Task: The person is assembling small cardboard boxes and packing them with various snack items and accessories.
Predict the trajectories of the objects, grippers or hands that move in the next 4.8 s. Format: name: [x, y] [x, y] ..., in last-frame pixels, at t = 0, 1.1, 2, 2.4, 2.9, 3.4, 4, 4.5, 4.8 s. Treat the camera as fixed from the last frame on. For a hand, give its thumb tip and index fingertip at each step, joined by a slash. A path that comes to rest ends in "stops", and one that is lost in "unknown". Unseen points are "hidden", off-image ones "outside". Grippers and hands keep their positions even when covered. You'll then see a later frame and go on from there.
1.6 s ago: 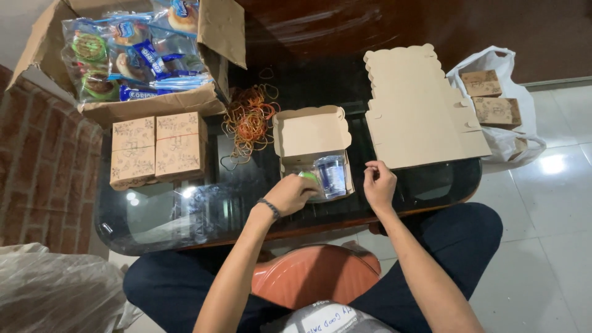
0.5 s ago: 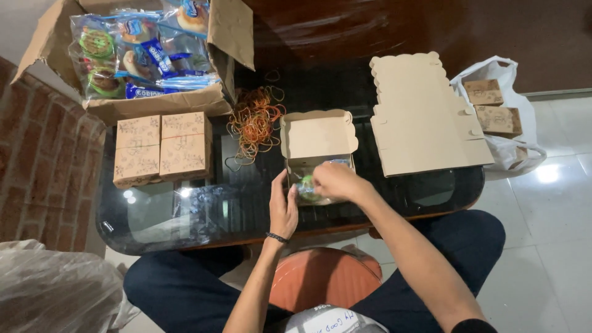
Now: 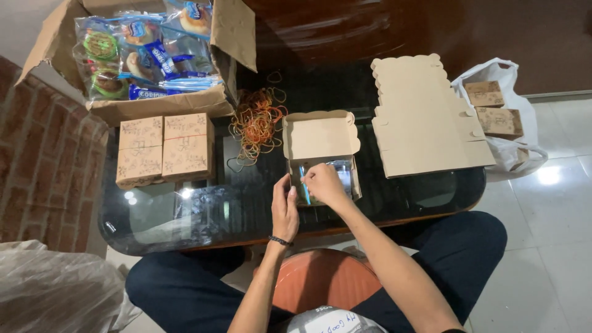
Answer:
small printed kraft snack box: [322, 165] [321, 166] [325, 180] stops
left hand: [291, 188]/[289, 175] [293, 132]/[281, 130] [310, 203]/[308, 187] [315, 212]/[312, 189] [303, 208]/[316, 184] [302, 206]/[311, 187] [322, 213]/[316, 187] [335, 206]/[336, 183] [332, 209]/[335, 187]
right hand: [305, 179]/[304, 186] [345, 157]/[345, 161] [360, 188]/[362, 173] [352, 199]/[364, 173] [348, 206]/[359, 175] [350, 204]/[357, 182] [375, 192]/[373, 180] [378, 202]/[369, 184] [364, 194]/[365, 182]

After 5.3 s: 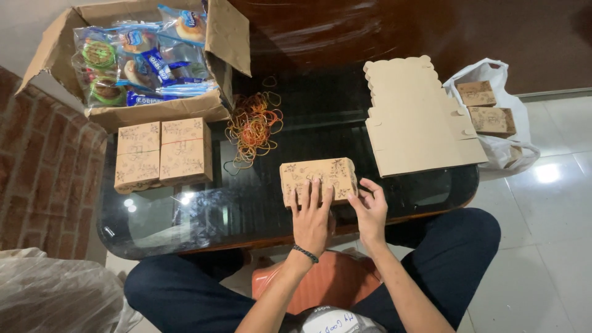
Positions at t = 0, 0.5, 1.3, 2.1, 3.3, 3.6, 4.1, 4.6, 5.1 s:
left hand: [328, 211]/[331, 187] [323, 210]/[330, 187] [312, 183]/[306, 161] [338, 209]/[326, 162] [335, 209]/[326, 173] [338, 211]/[324, 167] [327, 183]/[324, 163] [331, 176]/[332, 170] [333, 193]/[328, 170]
right hand: [346, 194]/[361, 180] [346, 189]/[353, 167] [321, 183]/[325, 157] [325, 180]/[328, 157] [261, 130]/[265, 129] [273, 116]/[275, 115] [350, 163]/[344, 151] [340, 167]/[336, 158] [272, 125]/[259, 117]

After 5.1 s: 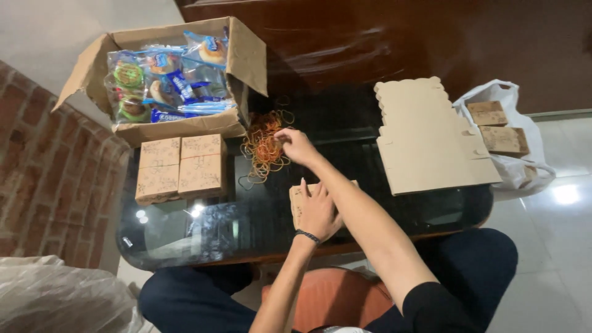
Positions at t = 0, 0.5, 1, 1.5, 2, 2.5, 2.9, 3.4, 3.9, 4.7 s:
small printed kraft snack box: [325, 205] [325, 205] [323, 205] [326, 206] [329, 208] [327, 210] [325, 209] [326, 207] [328, 208] [328, 217]
rubber band: hidden hidden [279, 146] [320, 158] [346, 190] [347, 191] [353, 183] [352, 202] [344, 207] [331, 220]
left hand: [343, 212]/[339, 188] [337, 209]/[337, 187] [342, 208]/[338, 184] [338, 196]/[332, 178] [342, 185]/[347, 195] [350, 190]/[346, 194] [345, 197]/[350, 198] [337, 193]/[332, 191] [334, 195]/[336, 198] [327, 206]/[336, 204]
right hand: [285, 143]/[272, 135] [268, 166]/[272, 166] [278, 143]/[277, 144] [327, 156]/[323, 157] [363, 194]/[353, 179] [355, 204]/[345, 182] [365, 215]/[357, 180] [346, 240]/[371, 198] [341, 228]/[358, 197] [338, 242]/[345, 198]

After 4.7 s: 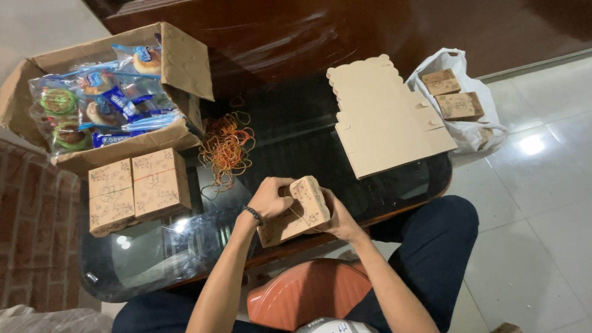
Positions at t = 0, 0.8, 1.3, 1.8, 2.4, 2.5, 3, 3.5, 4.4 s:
small printed kraft snack box: [293, 212] [291, 207] [291, 212] [301, 205] [300, 198] stops
rubber band: [297, 214] [290, 209] [291, 212] [301, 205] [300, 198] stops
left hand: [290, 201]/[298, 197] [281, 199]/[288, 167] [274, 230]/[259, 177] [297, 236]/[263, 194] [294, 223]/[277, 184] [293, 204]/[295, 181] [305, 193]/[302, 191] [285, 187]/[291, 178] [286, 177]/[289, 182]
right hand: [307, 235]/[310, 189] [302, 224]/[318, 182] [323, 228]/[331, 199] [331, 228]/[350, 199] [322, 215]/[331, 209] [324, 215]/[325, 213] [314, 224]/[317, 225] [311, 239]/[313, 241] [313, 215]/[318, 184]

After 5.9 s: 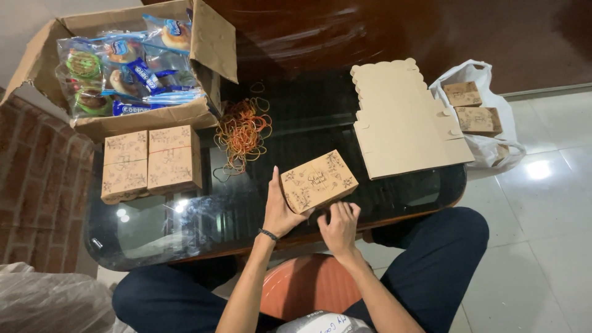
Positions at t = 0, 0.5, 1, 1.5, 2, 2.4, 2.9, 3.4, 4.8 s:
small printed kraft snack box: [318, 182] [316, 183] [324, 198] [296, 203] [129, 179] [97, 162] [99, 161] [106, 153] [108, 152]
rubber band: [318, 181] [315, 182] [324, 197] [296, 202] [125, 181] [93, 159] [94, 158] [101, 149] [102, 147]
left hand: [314, 212]/[273, 165] [303, 212]/[276, 170] [295, 204]/[287, 187] [290, 218]/[281, 208] [129, 199]/[129, 182] [98, 174]/[103, 180] [95, 175]/[95, 203] [104, 166]/[102, 192] [102, 166]/[89, 197]
right hand: [326, 215]/[328, 215] [343, 190]/[347, 181] [343, 194]/[352, 193] [334, 184]/[334, 174] [330, 176]/[333, 174] stops

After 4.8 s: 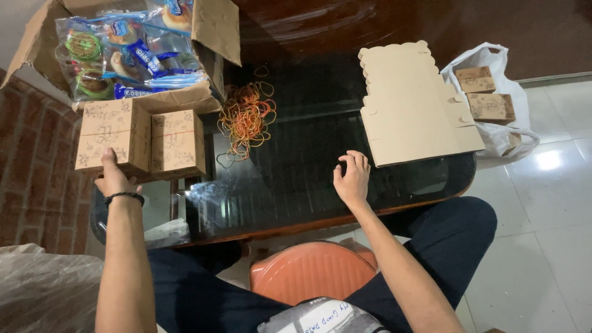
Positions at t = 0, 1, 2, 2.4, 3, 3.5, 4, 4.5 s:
flat cardboard box blank: [414, 105] [414, 105] [416, 105] [418, 103] [420, 101] [421, 100] [437, 85] [475, 65]
left hand: [107, 152]/[95, 184] [274, 195]/[259, 179] [267, 194]/[257, 183] stops
right hand: [339, 165]/[340, 161] [355, 167]/[356, 156] [387, 156]/[384, 150] [392, 147]/[391, 145] [408, 135]/[411, 137] [410, 130]/[416, 132] [488, 99]/[484, 101] [552, 53]/[545, 65]

